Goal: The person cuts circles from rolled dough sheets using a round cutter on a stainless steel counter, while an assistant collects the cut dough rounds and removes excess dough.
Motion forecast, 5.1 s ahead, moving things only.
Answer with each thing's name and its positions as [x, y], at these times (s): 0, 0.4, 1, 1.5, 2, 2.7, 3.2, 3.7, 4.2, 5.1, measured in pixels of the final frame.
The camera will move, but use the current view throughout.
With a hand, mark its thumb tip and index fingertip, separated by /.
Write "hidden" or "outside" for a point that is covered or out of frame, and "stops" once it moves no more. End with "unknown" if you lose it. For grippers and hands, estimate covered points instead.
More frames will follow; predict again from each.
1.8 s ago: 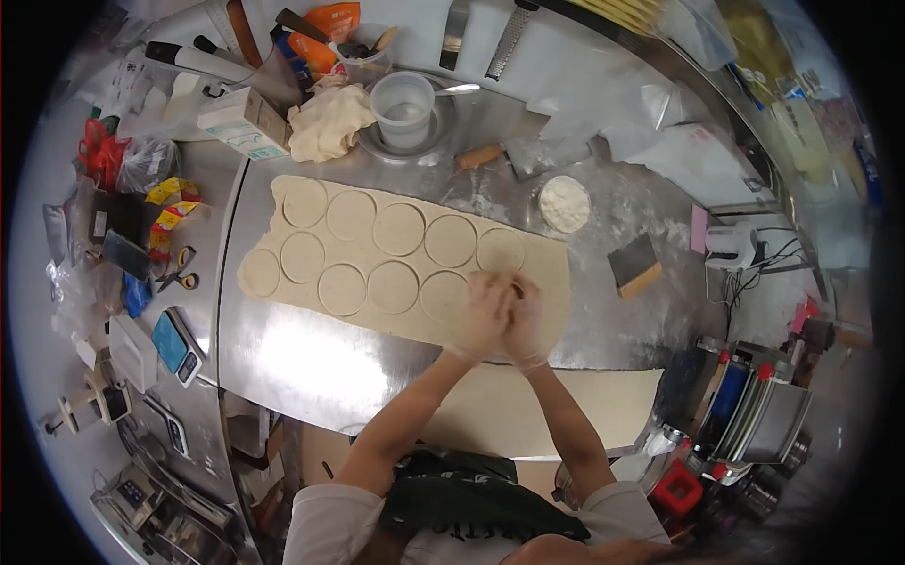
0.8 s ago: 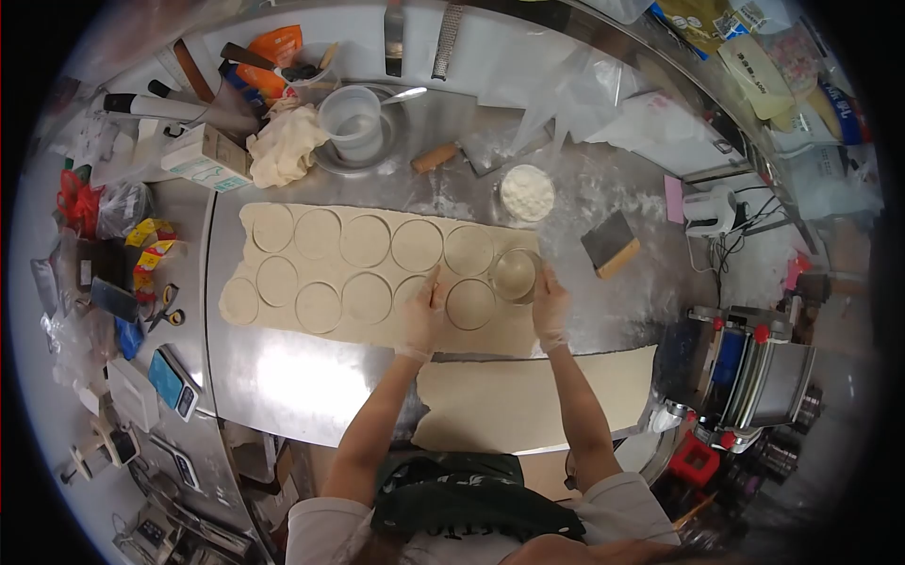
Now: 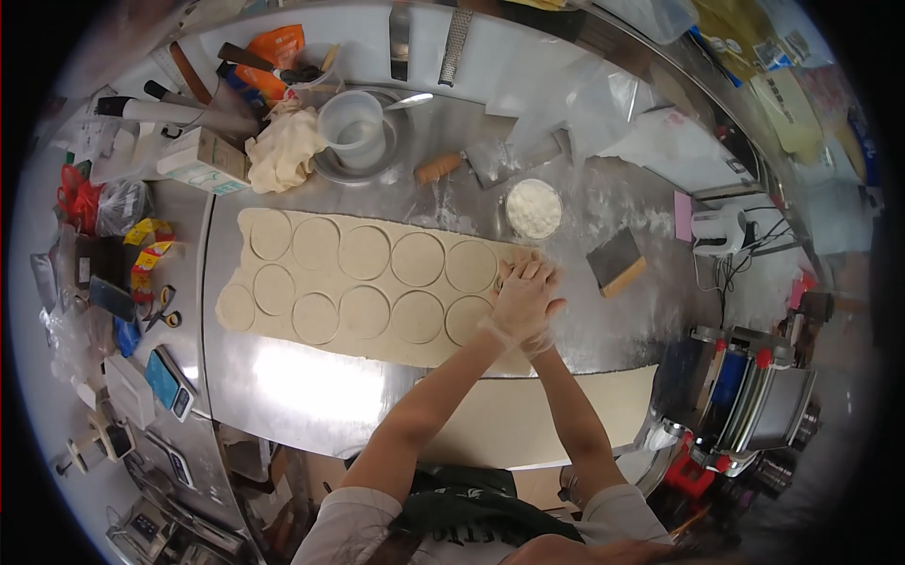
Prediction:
round metal ring cutter: hidden hidden [522, 288] [520, 341] [520, 343] [518, 336] [517, 340] [501, 380] [447, 408] [439, 415]
left hand: [559, 302]/[560, 271] [544, 283]/[543, 258] [512, 275]/[513, 258] [470, 310]/[464, 294] [476, 328]/[471, 313] [561, 347]/[567, 320] [508, 328]/[521, 305] [421, 362]/[412, 339] [368, 408]/[367, 392] [483, 427]/[481, 405]
right hand: [541, 292]/[537, 257] [508, 290]/[520, 259] [542, 289]/[548, 266] [545, 337]/[549, 320] [536, 345]/[545, 321] [545, 341]/[536, 309] [535, 345]/[543, 325] [524, 377]/[528, 358] [470, 408]/[470, 391] [427, 415]/[426, 395]

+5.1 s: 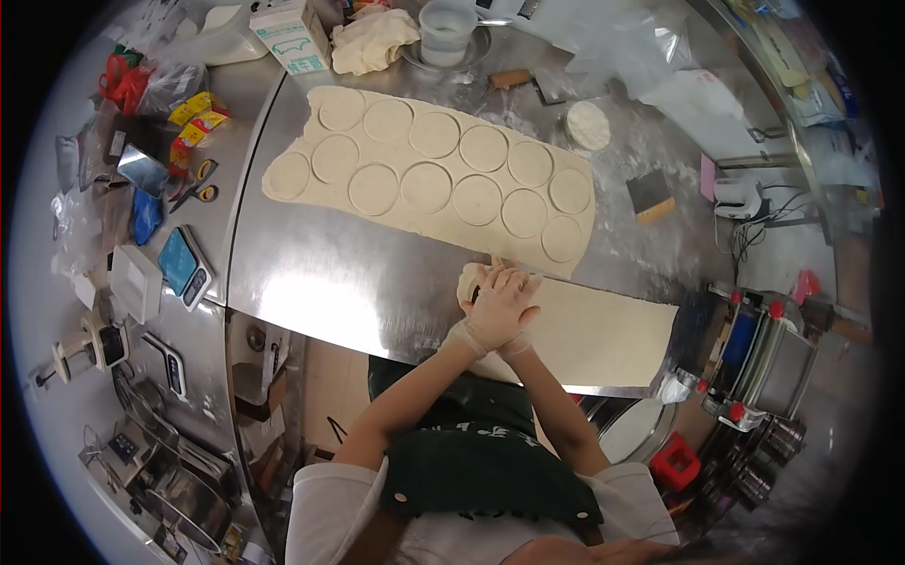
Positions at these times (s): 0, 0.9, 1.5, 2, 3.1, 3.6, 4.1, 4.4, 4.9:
round metal ring cutter: [491, 294] [493, 292] [536, 304] [540, 307] [537, 301] [569, 311] [578, 311] stops
left hand: [534, 310]/[537, 282] [481, 284]/[491, 254] [472, 282]/[469, 263] [490, 292]/[487, 275] [519, 298]/[538, 271] [517, 285]/[514, 268] [533, 303]/[527, 287] [614, 321]/[619, 296] [605, 302]/[605, 279]
right hand: [477, 296]/[479, 273] [512, 300]/[520, 279] [556, 307]/[563, 289] [560, 310]/[571, 289] [555, 307]/[562, 289] [587, 314]/[594, 298] [596, 314]/[604, 296] [564, 312]/[575, 286] [580, 301]/[586, 276]

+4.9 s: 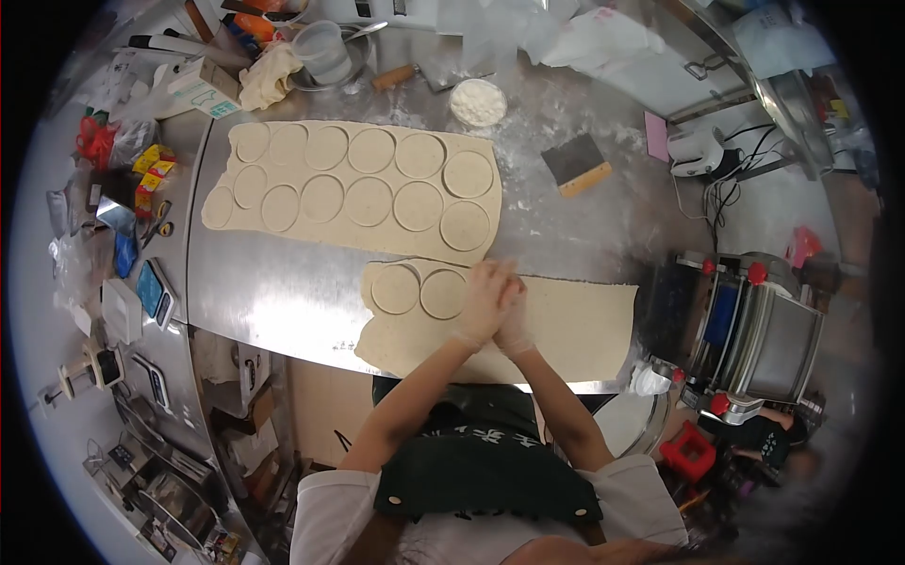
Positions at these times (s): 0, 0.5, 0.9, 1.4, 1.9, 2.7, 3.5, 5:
round metal ring cutter: [494, 297] [494, 295] [534, 301] [541, 303] [541, 301] [542, 297] [393, 350] [379, 346]
left hand: [510, 288]/[505, 261] [487, 289]/[490, 260] [471, 284]/[467, 267] [485, 287]/[480, 268] [576, 312]/[578, 280] [527, 294]/[530, 267] [364, 352]/[363, 347] [363, 349]/[343, 329]
right hand: [484, 290]/[488, 262] [513, 296]/[518, 279] [554, 298]/[558, 282] [560, 303]/[565, 284] [564, 296]/[549, 270] [559, 300]/[562, 288] [412, 343]/[411, 327] [393, 337]/[384, 314]

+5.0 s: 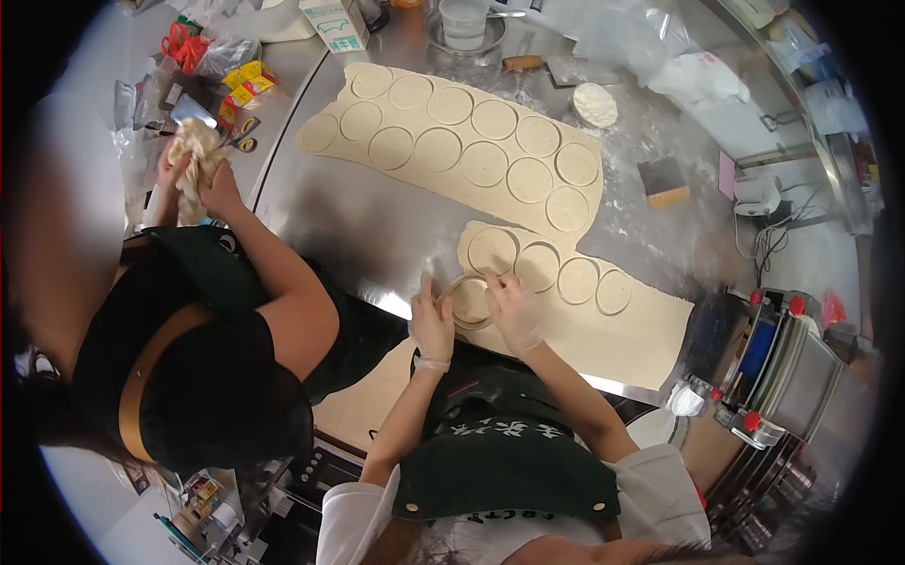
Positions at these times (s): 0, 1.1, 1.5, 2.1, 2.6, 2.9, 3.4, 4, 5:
round metal ring cutter: [471, 301] [519, 314] [518, 318] [519, 321] [521, 323] [521, 324] [521, 315] [562, 330] [574, 326]
left hand: [452, 302]/[437, 276] [454, 305]/[453, 279] [453, 302]/[450, 279] [554, 337]/[564, 314] [550, 318]/[551, 302] [501, 320]/[498, 302] [500, 315]/[501, 290] [507, 315]/[500, 300] [577, 328]/[579, 302]
right hand: [488, 294]/[486, 269] [540, 316]/[544, 295] [541, 321]/[543, 302] [503, 320]/[504, 293] [504, 314]/[508, 288] [542, 312]/[540, 290] [538, 309]/[536, 288] [582, 331]/[586, 314] [570, 325]/[576, 307]

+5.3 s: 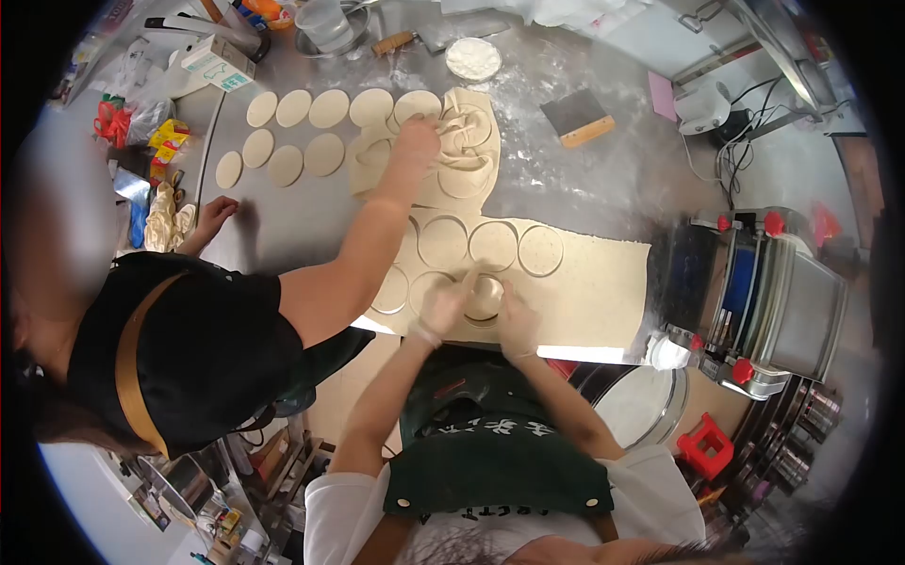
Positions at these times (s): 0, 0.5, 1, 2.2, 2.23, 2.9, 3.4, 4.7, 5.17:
round metal ring cutter: [482, 298] [503, 301] [534, 303] [536, 304] [535, 305] [533, 304] [590, 263] hidden [588, 256]
left hand: [468, 293]/[474, 266] [453, 290]/[448, 271] [473, 298]/[470, 283] [521, 305]/[510, 279] [516, 307]/[504, 280] [511, 290]/[514, 267] [520, 284]/[514, 269] [617, 251]/[619, 224] [580, 245]/[591, 223]
right hand: [503, 298]/[504, 277] [528, 298]/[526, 280] [558, 301]/[558, 285] [551, 300]/[551, 276] [555, 299]/[552, 276] [556, 299]/[555, 281] [609, 263]/[611, 247] [581, 257]/[584, 231] [606, 260]/[608, 244]

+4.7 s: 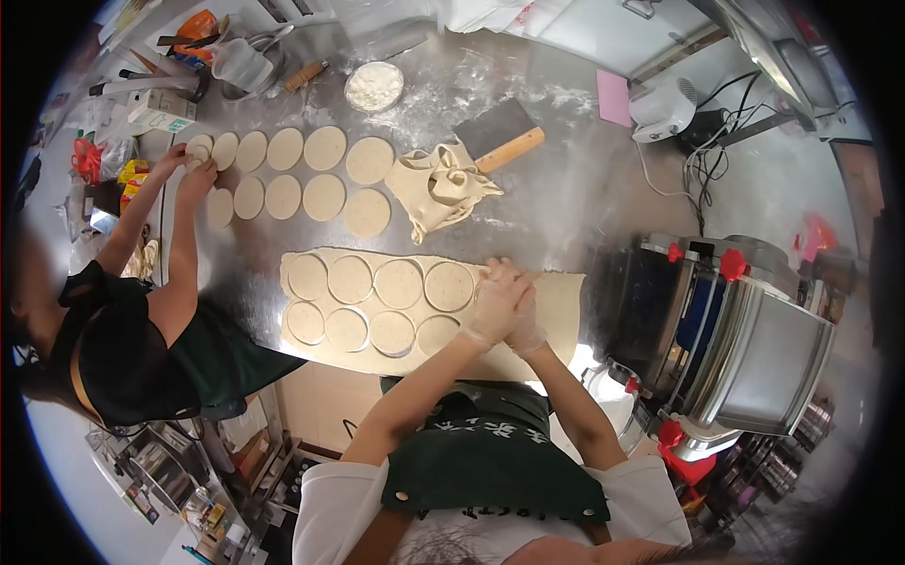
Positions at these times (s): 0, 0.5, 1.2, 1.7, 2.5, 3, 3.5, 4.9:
round metal ring cutter: hidden [498, 293] [549, 301] [551, 301] [553, 300] [553, 301] [488, 346] [489, 351]
left hand: [525, 292]/[527, 263] [490, 281]/[501, 258] [487, 292]/[487, 276] [548, 312]/[552, 286] [542, 298]/[542, 266] [539, 292]/[542, 271] [425, 319]/[426, 306] [483, 348]/[472, 318]
right hand: [487, 297]/[490, 269] [521, 297]/[523, 280] [571, 305]/[575, 290] [551, 301]/[562, 281] [567, 295]/[571, 276] [573, 303]/[575, 282] [513, 343]/[510, 328] [504, 345]/[501, 323]

